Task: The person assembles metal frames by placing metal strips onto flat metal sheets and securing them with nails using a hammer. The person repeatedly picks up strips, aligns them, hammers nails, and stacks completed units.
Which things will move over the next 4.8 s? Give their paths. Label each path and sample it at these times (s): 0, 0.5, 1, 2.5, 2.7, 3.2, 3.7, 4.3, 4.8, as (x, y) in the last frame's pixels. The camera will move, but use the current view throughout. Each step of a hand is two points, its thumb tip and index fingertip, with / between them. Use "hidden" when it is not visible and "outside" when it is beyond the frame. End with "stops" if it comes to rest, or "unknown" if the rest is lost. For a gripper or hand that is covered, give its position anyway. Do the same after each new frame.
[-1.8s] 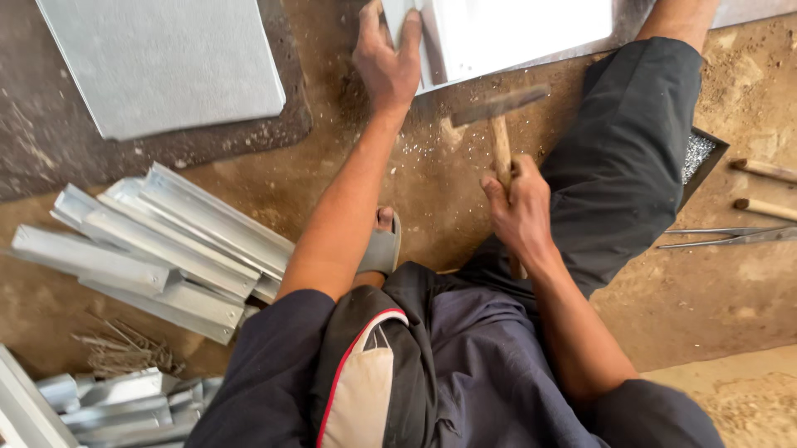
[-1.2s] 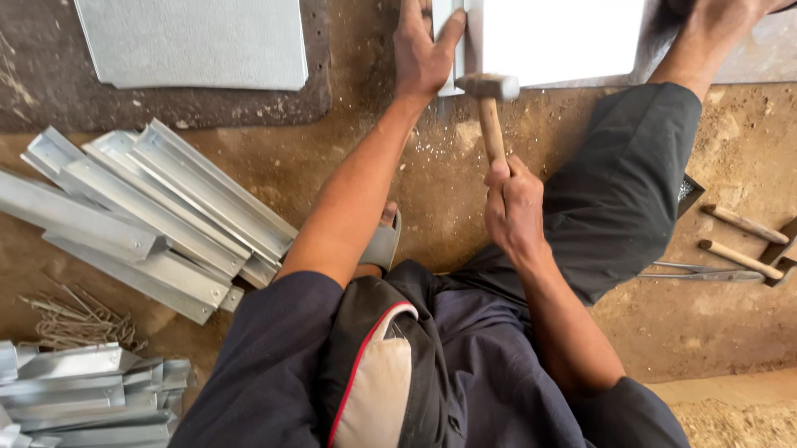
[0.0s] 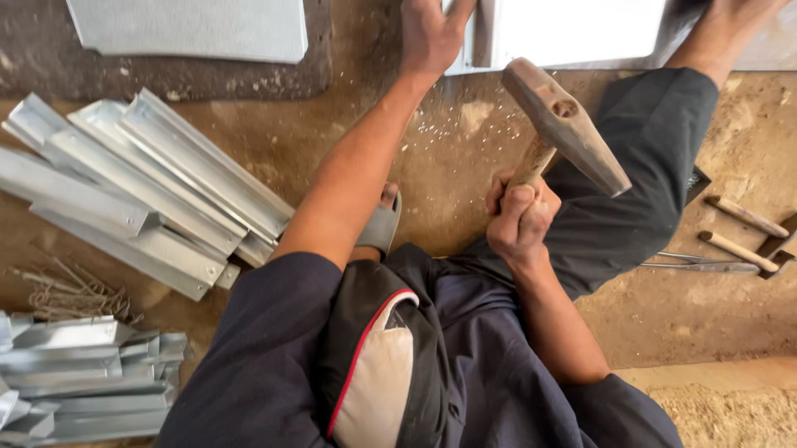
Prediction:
wooden-handled hammer: (543, 147) (505, 107) (573, 224) (505, 117) (485, 160) (501, 171) stops
metal sheet with attached strip: (558, 25) outside (567, 13) outside outside outside outside outside outside
left hand: outside outside outside outside outside outside (552, 60)/(563, 30) (537, 37)/(550, 42) outside
right hand: (512, 166)/(497, 191) (496, 158)/(490, 183) (517, 177)/(506, 188) (509, 151)/(501, 183) (492, 169)/(483, 203) (655, 188)/(667, 189) (680, 194)/(681, 190) (560, 126)/(562, 117) outside

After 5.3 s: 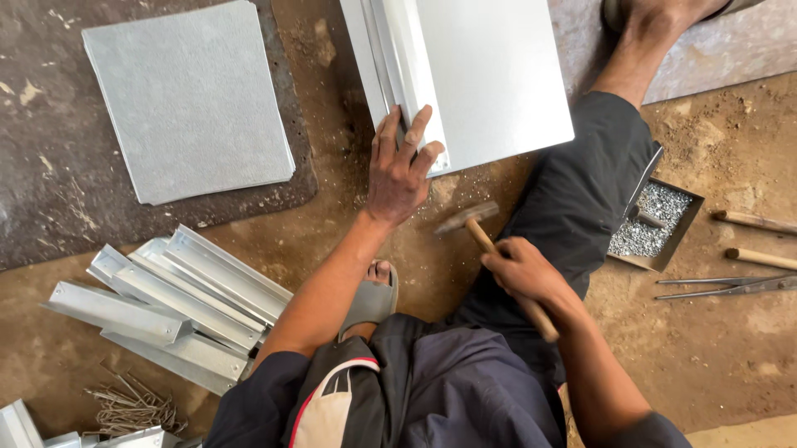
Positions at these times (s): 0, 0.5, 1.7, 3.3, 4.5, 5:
wooden-handled hammer: (491, 251) (480, 134) (458, 104) (496, 127) (448, 240) (448, 240)
metal sheet with attached strip: (458, 68) (461, 82) (452, 74) (446, 69) (405, 64) (403, 60)
left hand: (423, 152)/(433, 147) (428, 158)/(433, 155) (398, 49)/(326, 13) (399, 40)/(322, 4) (449, 139)/(444, 101) (402, 142)/(409, 125)
right hand: (484, 258)/(491, 262) (482, 167)/(487, 194) (457, 139)/(470, 175) (492, 162)/(488, 198) unknown

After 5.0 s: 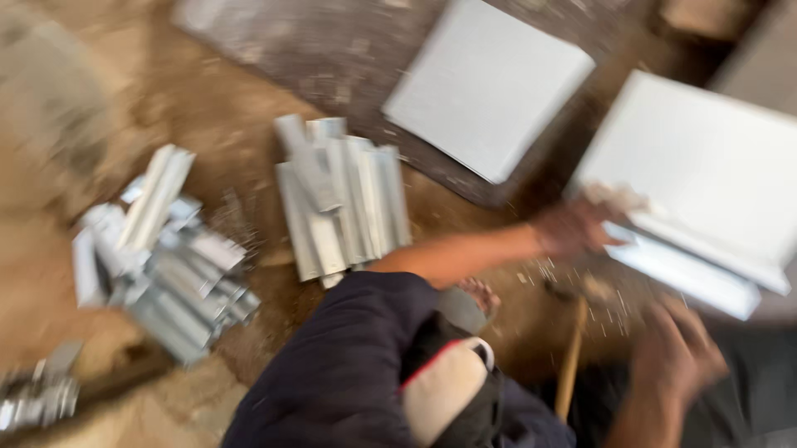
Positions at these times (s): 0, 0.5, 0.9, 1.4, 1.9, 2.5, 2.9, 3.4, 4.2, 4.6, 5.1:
wooden-handled hammer: (575, 336) (575, 336) (575, 336) (579, 334) (666, 319) (662, 326) (685, 319) outside (565, 339) stops
metal sheet with attached strip: (691, 187) (681, 206) (696, 226) (671, 218) (666, 228) (663, 230) (670, 216) (659, 229) (664, 214) (620, 186) (616, 197)
left hand: (620, 238)/(645, 232) (623, 239)/(629, 246) (628, 228)/(647, 241) (617, 239)/(625, 253) (616, 244)/(624, 250) (613, 247)/(620, 250) (610, 248)/(616, 249) (605, 249)/(609, 251) (610, 231)/(644, 221) (673, 264)/(685, 216) (629, 251)/(671, 252)
right hand: (661, 306)/(667, 299) (625, 281)/(632, 277) (642, 267)/(641, 266) (549, 343)/(569, 354) (645, 345)/(625, 363) (646, 340)/(626, 355) (662, 366)/(629, 369) (695, 407)/(674, 400) outside outside outside

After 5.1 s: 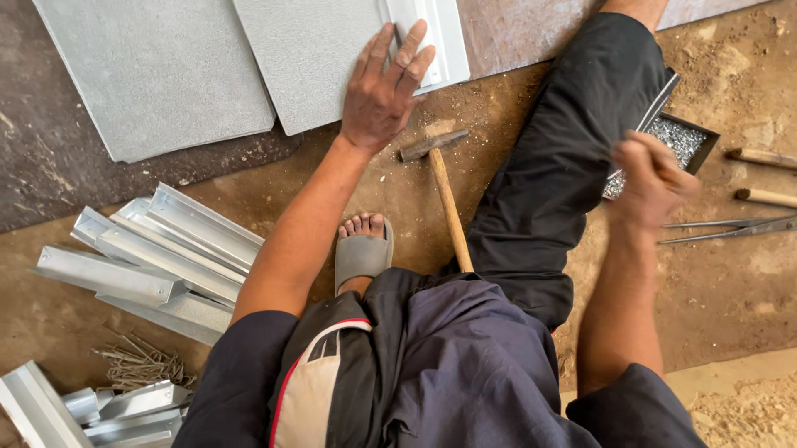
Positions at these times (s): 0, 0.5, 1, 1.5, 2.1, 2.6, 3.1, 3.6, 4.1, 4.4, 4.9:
wooden-handled hammer: (446, 189) (446, 189) (446, 189) (446, 189) (471, 178) (476, 130) (480, 118) (469, 122) (575, 180) (501, 157) (476, 184)
metal sheet with attached strip: (351, 40) (346, 38) (345, 41) (348, 48) (346, 58) (347, 54) (348, 53) (347, 45) (356, 67) (353, 50) (355, 42)
left hand: (413, 75)/(433, 48) (425, 86)/(431, 45) (426, 84)/(431, 39) (413, 79)/(429, 50) (423, 102)/(420, 57) (424, 97)/(423, 54) (421, 92)/(426, 54) (420, 97)/(425, 52) (425, 98)/(432, 53) (428, 97)/(432, 54) (401, 96)/(409, 59)
right hand: (627, 147)/(629, 138) (449, 99)/(449, 93) (454, 81)/(455, 72) (462, 78)/(460, 69) (464, 197)/(462, 211) (475, 155)/(475, 187) (487, 155)/(477, 190) (484, 158)/(484, 183) (504, 178)/(497, 190) (494, 176)/(489, 209) (689, 164)/(691, 175)

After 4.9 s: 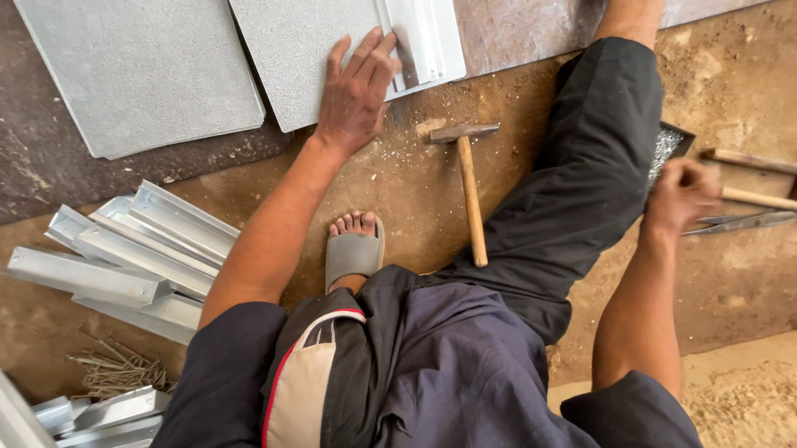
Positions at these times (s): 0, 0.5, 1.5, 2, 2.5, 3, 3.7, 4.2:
wooden-handled hammer: (470, 179) (470, 179) (470, 179) (470, 179) (470, 179) (474, 143) (457, 131) (471, 118)
metal sheet with attached strip: (346, 37) (378, 31) (375, 43) (378, 35) (379, 38) (369, 48) (360, 53) (358, 39)
left hand: (391, 93)/(400, 55) (409, 85)/(424, 54) (399, 91)/(421, 59) (405, 91)/(422, 46) (406, 96)/(423, 49) (400, 91)/(421, 50) (390, 91)/(416, 55) (385, 93)/(413, 57)
right hand: (667, 161)/(669, 172) (638, 160)/(631, 173) (481, 138)/(486, 130) (430, 87)/(426, 86) (461, 126)/(466, 120) (471, 173)/(471, 188) (457, 157)/(460, 177) (472, 164)/(467, 188)

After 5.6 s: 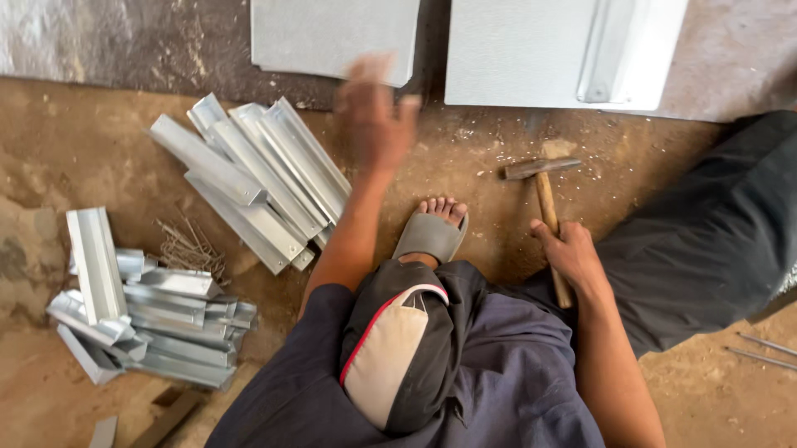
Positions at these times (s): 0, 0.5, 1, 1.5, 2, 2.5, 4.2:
metal sheet with attached strip: (563, 37) (563, 37) (563, 37) outside (679, 19) outside (659, 6)
bent metal strip: (311, 159) (325, 171) (487, 13) (550, 7) (579, 30) (577, 1) (576, 21)
left hand: (412, 102)/(389, 61) (319, 160)/(291, 132) outside outside unknown
right hand: (533, 221)/(541, 238) (539, 200)/(552, 200) (680, 89)/(647, 102) (691, 92)/(674, 94) (573, 96)/(585, 74) (566, 98)/(586, 61) (570, 99)/(576, 69)

